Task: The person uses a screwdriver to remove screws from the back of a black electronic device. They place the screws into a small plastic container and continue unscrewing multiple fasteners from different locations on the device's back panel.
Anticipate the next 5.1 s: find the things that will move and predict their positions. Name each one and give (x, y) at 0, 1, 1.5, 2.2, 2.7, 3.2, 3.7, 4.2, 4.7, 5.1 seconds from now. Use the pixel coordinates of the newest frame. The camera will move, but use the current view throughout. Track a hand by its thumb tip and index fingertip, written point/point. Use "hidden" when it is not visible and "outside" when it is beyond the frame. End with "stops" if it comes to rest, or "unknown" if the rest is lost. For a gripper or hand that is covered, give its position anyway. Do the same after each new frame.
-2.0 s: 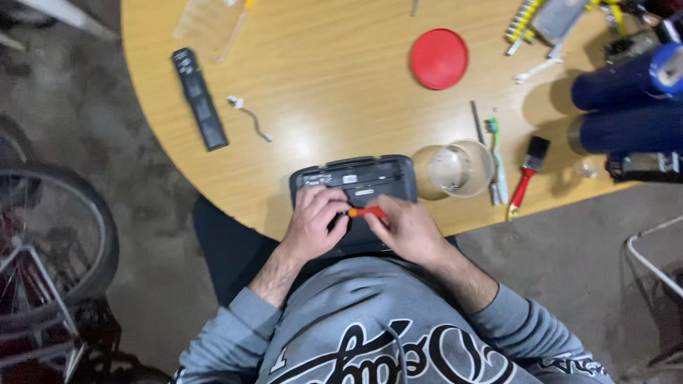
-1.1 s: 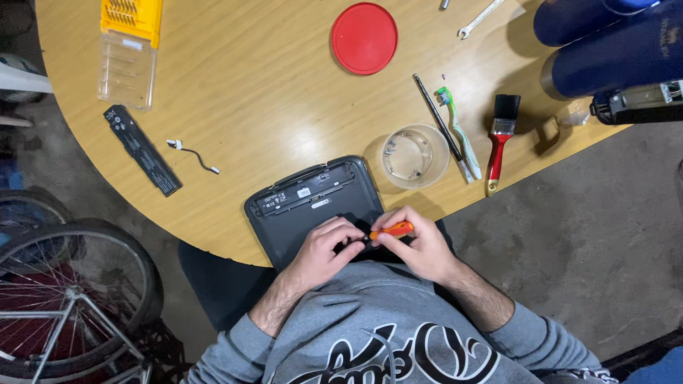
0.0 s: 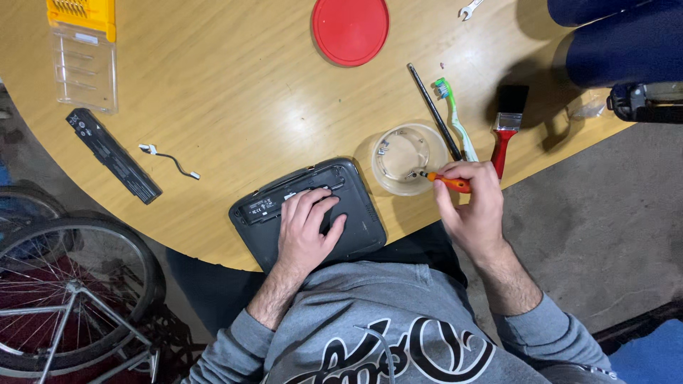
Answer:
orange-red screwdriver: (444, 180) (458, 178) (464, 178) (434, 228) (433, 228) (428, 230) (423, 230) (432, 220) (411, 221) (406, 225)
left hand: (342, 216)/(337, 200) (342, 216)/(337, 203) (391, 201)/(386, 182) (392, 233)/(386, 235) (391, 231)/(386, 235) (390, 231)/(384, 234) (390, 234)/(385, 230) (264, 224)/(266, 219) (255, 257)/(257, 251) (270, 263)/(260, 251)
right hand: (437, 177)/(448, 177) (450, 174)/(467, 172) (464, 173)/(478, 169) (433, 223)/(444, 219) (430, 223)/(443, 220) (419, 229)/(434, 228) (418, 227)/(431, 224) (429, 213)/(443, 210) (414, 214)/(423, 214) (408, 220)/(418, 216)

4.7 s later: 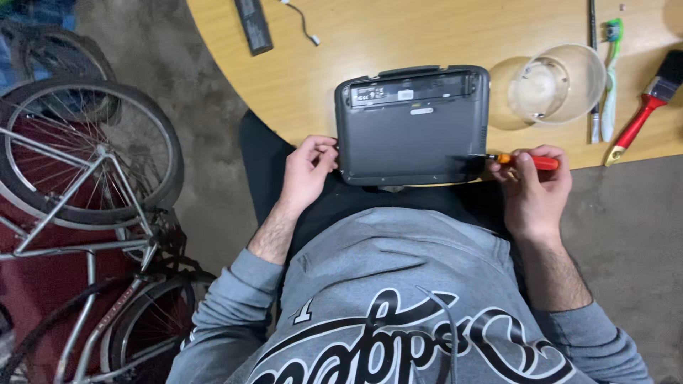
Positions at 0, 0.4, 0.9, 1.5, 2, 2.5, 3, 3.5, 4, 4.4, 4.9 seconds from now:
orange-red screwdriver: (515, 160) (511, 160) (502, 147) (478, 160) (473, 157) (480, 127) (477, 129) (481, 130) (480, 134) (478, 135) (472, 131)
black netbook: (412, 126) (412, 126) (409, 130) (400, 133) (380, 141) stops
left hand: (332, 150)/(335, 145) (344, 162)/(338, 146) (355, 143)/(329, 104) (393, 155)/(388, 111) (417, 158)/(410, 126) (438, 160)/(448, 126) (440, 159)/(451, 122) (450, 125)/(449, 108) (448, 123)/(450, 119) (450, 123)/(452, 117) (447, 128)/(439, 108)
right hand: (523, 152)/(532, 155) (518, 153)/(530, 153) (509, 141)/(523, 136) (484, 155)/(496, 151) (476, 152)/(488, 146) (469, 126)/(483, 124) (467, 128)/(476, 127) (474, 129)/(485, 130) (475, 134)/(487, 135) (471, 136)/(484, 135) (464, 131)/(472, 132)

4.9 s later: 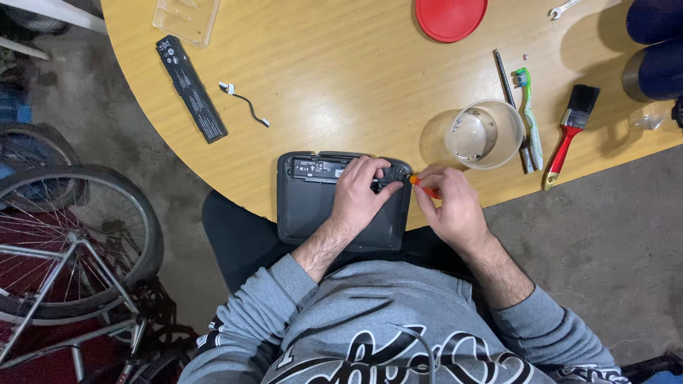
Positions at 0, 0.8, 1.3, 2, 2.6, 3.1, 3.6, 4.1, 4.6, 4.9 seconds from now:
orange-red screwdriver: (422, 185) (419, 174) (412, 171) (428, 180) (415, 222) (428, 222) (421, 225) (431, 227) (445, 228) (493, 202)
left hand: (400, 182)/(388, 167) (401, 182)/(388, 168) (399, 183)/(388, 170) (398, 180)/(396, 177) (380, 227)/(382, 221) (384, 227)/(385, 221) (385, 228)/(387, 224) (393, 226)/(395, 227) (429, 219)/(428, 233) (449, 214)/(450, 219)
right hand: (414, 185)/(421, 186) (412, 174)/(420, 175) (411, 171)/(414, 171) (424, 182)/(434, 175) (421, 233)/(417, 215) (422, 222)/(447, 205) (414, 228)/(433, 215) (421, 229)/(445, 211) (429, 228)/(431, 221) (472, 192)/(475, 193)

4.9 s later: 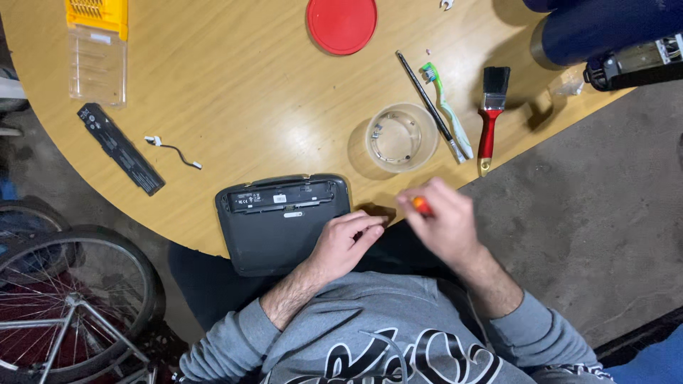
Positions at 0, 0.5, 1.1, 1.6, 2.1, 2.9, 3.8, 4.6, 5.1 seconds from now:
orange-red screwdriver: (419, 204) (471, 168) (443, 155) (439, 151) (422, 197) (363, 221) (359, 224) (353, 218) (306, 194)
left hand: (380, 224)/(384, 227) (399, 188)/(367, 163) (418, 173)/(378, 102) (420, 172)/(383, 101) (379, 212)/(367, 186) (333, 231)/(322, 231) (335, 227)/(322, 229) (324, 227)/(307, 218) (292, 214)/(278, 207)
right hand: (398, 198)/(400, 198) (477, 154)/(456, 161) (428, 160)/(434, 147) (425, 151)/(430, 145) (432, 191)/(426, 192) (372, 217)/(363, 215) (360, 224)/(357, 220) (357, 221)/(353, 215) (299, 197)/(300, 187)

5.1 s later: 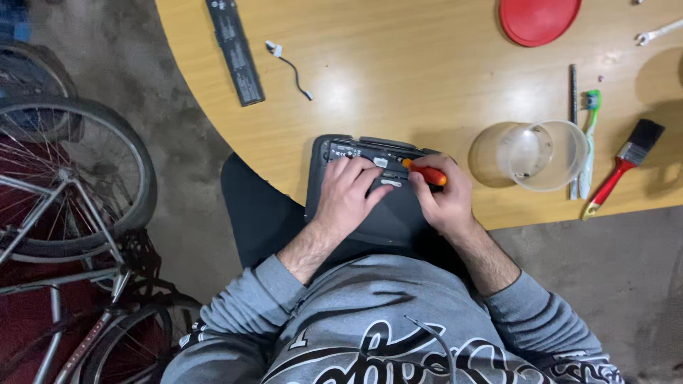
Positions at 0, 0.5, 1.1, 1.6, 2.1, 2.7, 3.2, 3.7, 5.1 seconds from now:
orange-red screwdriver: (420, 171) (411, 174) (406, 173) (406, 168) (390, 155) (390, 155) (388, 156) hidden (389, 154)
left hand: (391, 185)/(381, 172) (391, 186)/(376, 167) (394, 187)/(382, 158) (396, 186)/(383, 154) (394, 188)/(382, 155) (390, 189)/(382, 155) (395, 189)/(383, 154) (395, 191)/(383, 156) (394, 189)/(384, 162)
right hand: (413, 172)/(416, 162) (402, 174)/(404, 164) (396, 173)/(398, 162) (394, 166)/(398, 158) (404, 162)/(409, 165) (393, 163)/(409, 157) (400, 175)/(406, 166) (390, 152)/(411, 156) (385, 160)/(398, 147)

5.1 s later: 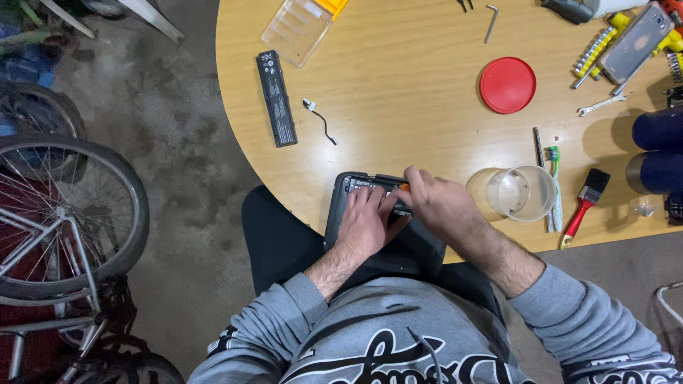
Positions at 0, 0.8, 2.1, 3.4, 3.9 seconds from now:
orange-red screwdriver: (404, 188) (403, 186) (417, 190) (415, 202) (417, 203)
left hand: (407, 219)/(397, 196) (408, 218)/(399, 191) (404, 218)/(395, 191) (391, 200)/(393, 194) (392, 200)/(391, 197)
right hand: (402, 192)/(411, 182) (404, 189)/(406, 182) (418, 194)/(423, 190) (420, 204)/(417, 201) (421, 204)/(419, 201)

